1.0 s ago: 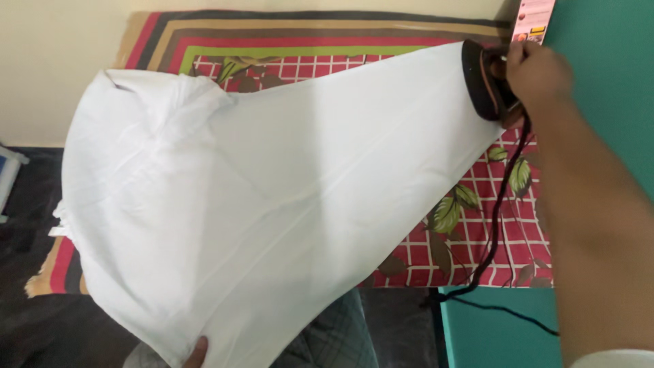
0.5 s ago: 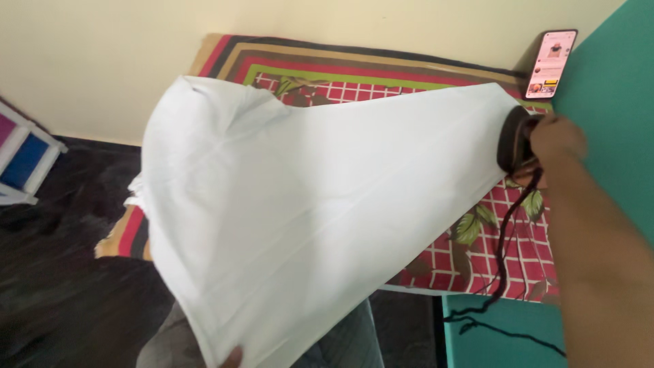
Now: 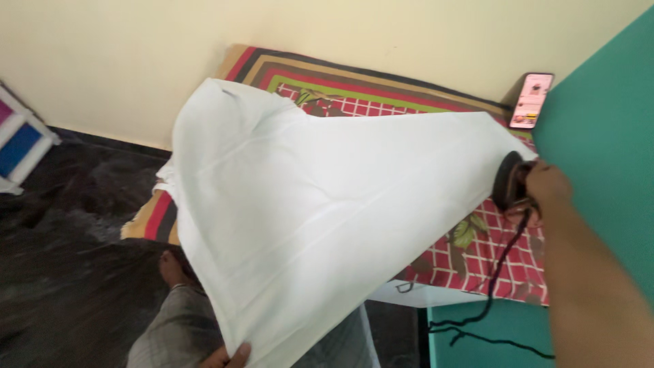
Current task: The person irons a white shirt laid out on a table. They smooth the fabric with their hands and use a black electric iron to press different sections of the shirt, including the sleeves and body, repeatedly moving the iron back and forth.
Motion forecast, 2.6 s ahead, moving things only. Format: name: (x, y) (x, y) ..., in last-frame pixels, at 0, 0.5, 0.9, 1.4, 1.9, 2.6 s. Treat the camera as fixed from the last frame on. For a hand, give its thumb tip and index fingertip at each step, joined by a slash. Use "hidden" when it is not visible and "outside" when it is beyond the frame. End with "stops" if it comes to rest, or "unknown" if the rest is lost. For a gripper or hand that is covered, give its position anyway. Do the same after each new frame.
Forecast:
black electric iron: (513, 184) (488, 200) (471, 179) (436, 233) (497, 245) (573, 298)
white shirt: (312, 204) (292, 205) (295, 209) (295, 208) (309, 208) (314, 204)
left hand: (247, 341)/(249, 335) (240, 356)/(239, 347) (230, 357)/(227, 351) (226, 365)/(227, 358) (234, 335)/(237, 322) (265, 305)/(280, 266)
right hand: (537, 155)/(541, 167) (512, 178)/(511, 178) (488, 154)/(483, 155) (446, 210)/(432, 207) (506, 236)/(512, 221) (319, 319)/(310, 275)

